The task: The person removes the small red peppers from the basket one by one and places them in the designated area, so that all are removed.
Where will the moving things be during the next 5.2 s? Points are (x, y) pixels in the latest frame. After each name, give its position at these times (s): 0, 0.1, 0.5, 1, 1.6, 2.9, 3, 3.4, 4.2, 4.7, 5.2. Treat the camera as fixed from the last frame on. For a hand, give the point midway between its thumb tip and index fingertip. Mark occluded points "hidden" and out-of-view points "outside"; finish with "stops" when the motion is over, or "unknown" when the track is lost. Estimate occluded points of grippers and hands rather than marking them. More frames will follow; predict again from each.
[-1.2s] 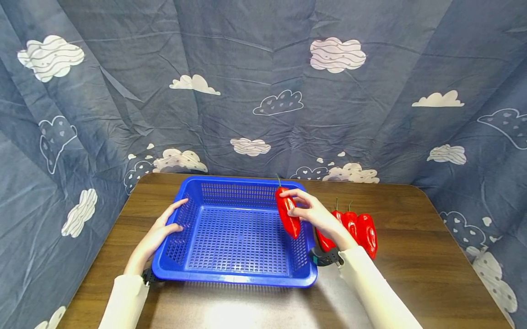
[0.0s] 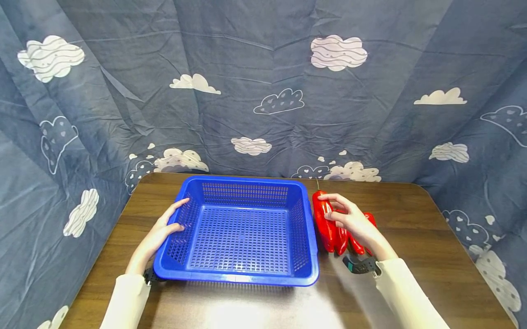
red pepper: (324, 222) (329, 223) (341, 225) (351, 225) (364, 228) (382, 234) stops
right hand: (329, 206) (334, 208) (345, 211) (353, 212) (366, 216) (386, 221) (386, 221) (390, 222) (387, 223) (389, 224) (394, 222)

